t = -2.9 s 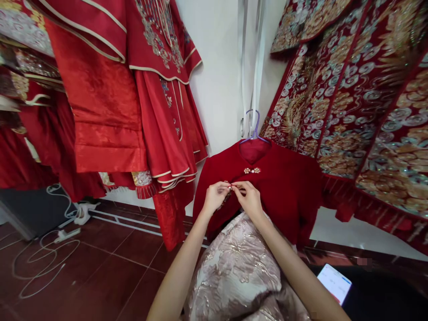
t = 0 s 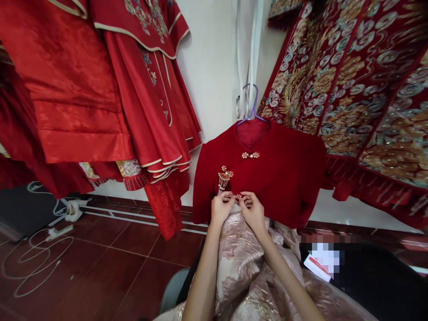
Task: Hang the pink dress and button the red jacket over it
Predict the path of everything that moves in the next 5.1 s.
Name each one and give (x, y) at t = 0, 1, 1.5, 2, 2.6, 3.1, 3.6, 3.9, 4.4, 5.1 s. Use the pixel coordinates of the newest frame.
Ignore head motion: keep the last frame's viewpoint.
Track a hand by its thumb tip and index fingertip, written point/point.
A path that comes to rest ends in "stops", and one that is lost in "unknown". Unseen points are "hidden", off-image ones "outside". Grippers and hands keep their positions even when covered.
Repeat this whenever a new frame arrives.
left hand: (235, 198)/(234, 194) (229, 197)/(229, 190) (231, 197)/(231, 193) (234, 199)/(234, 197) (235, 198)/(234, 197) (234, 197)/(234, 197) (233, 198)/(234, 197) (233, 199)/(234, 197) (232, 196)/(232, 192) (231, 169)/(232, 169)
right hand: (240, 198)/(241, 194) (244, 194)/(247, 191) (249, 198)/(247, 196) (241, 199)/(240, 195) (242, 199)/(241, 195) (238, 199)/(240, 195) (239, 200)/(239, 196) (239, 200)/(238, 197) (241, 200)/(241, 197) (245, 201)/(243, 199)

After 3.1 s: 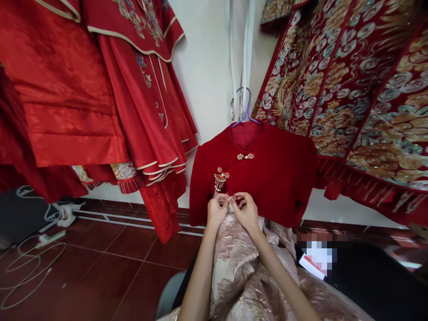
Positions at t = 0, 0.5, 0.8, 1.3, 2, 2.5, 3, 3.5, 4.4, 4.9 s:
red velvet jacket: (254, 171) (254, 172) (254, 172) (255, 171) (259, 172) (264, 171) (269, 172) (268, 160) (263, 140) (257, 146)
pink floral dress: (241, 265) (241, 265) (241, 265) (241, 265) (241, 265) (241, 265) (241, 265) (241, 265) (254, 240) (252, 237)
left hand: (230, 198)/(230, 198) (229, 199)/(230, 198) (229, 200)/(230, 198) (228, 197)/(228, 193) (227, 171)/(228, 170) (239, 162)/(240, 161) (249, 156)/(248, 157) (244, 154)/(244, 153) (224, 155)/(211, 144) (208, 144)/(203, 145)
right hand: (234, 200)/(236, 196) (235, 201)/(235, 197) (235, 201)/(234, 197) (237, 201)/(237, 198) (240, 202)/(239, 200) (239, 201)/(237, 200) (241, 201)/(238, 199) (258, 166)/(265, 158) (282, 149)/(297, 139) (294, 129)/(298, 144)

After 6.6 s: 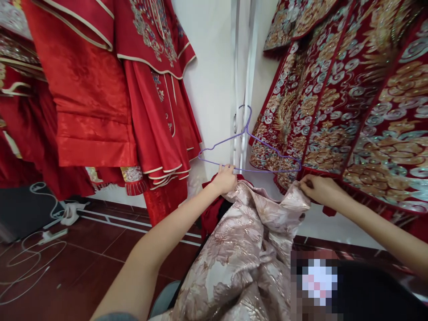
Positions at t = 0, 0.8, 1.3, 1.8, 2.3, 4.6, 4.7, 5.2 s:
red velvet jacket: (213, 212) (213, 212) (213, 212) (213, 212) (213, 212) (256, 157) (256, 157) (254, 162)
pink floral dress: (246, 254) (243, 254) (240, 249) (241, 250) (246, 245) (235, 262) stops
left hand: (238, 180)/(234, 180) (235, 178)/(230, 179) (244, 182)/(243, 183) (195, 166)/(197, 167) (209, 153)/(212, 155) (185, 145)/(186, 147) (183, 146)/(184, 147) (218, 164)/(216, 169)
right hand: (301, 184)/(303, 186) (307, 158)/(309, 159) (285, 148)/(284, 149) (287, 146)/(287, 150) (282, 149)/(288, 144) (329, 132)/(323, 131) (340, 133)/(336, 128) (284, 181)/(280, 175)

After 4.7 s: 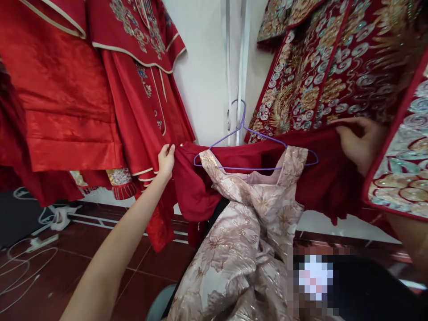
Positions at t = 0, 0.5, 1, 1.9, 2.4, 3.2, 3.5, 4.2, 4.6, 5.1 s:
red velvet jacket: (249, 159) (248, 162) (263, 174) (263, 194) (263, 194) (258, 191) (254, 193) stops
left hand: (174, 145)/(175, 146) (210, 164)/(209, 169) (225, 176)/(226, 178) (231, 173)/(224, 177) (237, 175)/(230, 177) (236, 176)/(230, 178) (237, 176)/(230, 179) (238, 168)/(231, 166) (237, 168)/(234, 164) (237, 168)/(239, 162)
right hand: (338, 128)/(334, 123) (281, 180)/(276, 173) (240, 196)/(238, 193) (249, 174)/(250, 182) (244, 173)/(244, 178) (243, 169)/(242, 173) (241, 168)/(240, 164) stops

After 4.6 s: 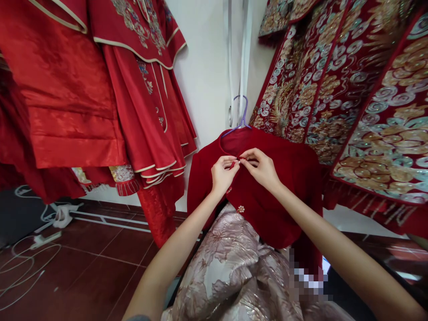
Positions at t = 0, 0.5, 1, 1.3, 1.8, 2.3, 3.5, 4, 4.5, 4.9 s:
red velvet jacket: (255, 185) (255, 186) (253, 186) (255, 187) (254, 179) stops
left hand: (239, 164)/(236, 159) (239, 163)/(241, 157) (239, 166)/(245, 159) (238, 166)/(245, 154) (229, 180)/(235, 178) (231, 185)/(241, 181) (233, 187)/(242, 187) (236, 169)/(249, 170) (225, 182)/(230, 183) (222, 185)/(220, 185)
right hand: (243, 161)/(242, 158) (244, 162)/(241, 159) (245, 162)/(242, 160) (243, 162)/(241, 159) (235, 200)/(241, 189) (240, 199)/(242, 191) (246, 196)/(241, 191) (250, 194)/(247, 186) (238, 197)/(237, 188) (223, 187)/(226, 185)

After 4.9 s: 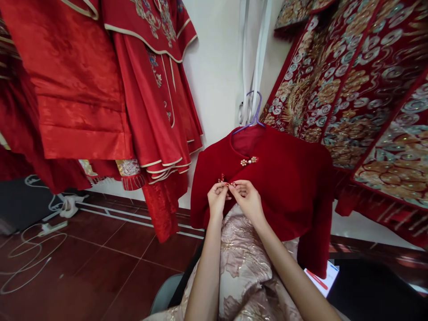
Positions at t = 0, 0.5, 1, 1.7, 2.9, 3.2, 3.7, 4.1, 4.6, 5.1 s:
left hand: (230, 184)/(227, 184) (223, 183)/(223, 178) (224, 183)/(226, 178) (227, 181)/(226, 178) (234, 211)/(234, 204) (235, 210)/(235, 203) (232, 207)/(234, 203) (233, 205)/(234, 201) (234, 206)/(234, 202) (224, 201)/(223, 192)
right hand: (231, 186)/(234, 184) (232, 181)/(235, 181) (230, 180)/(233, 180) (231, 178)/(232, 179) (248, 206)/(249, 205) (248, 208)/(248, 206) (239, 201)/(235, 198) (239, 202)/(236, 197) (239, 202)/(236, 198) (243, 198)/(243, 195)

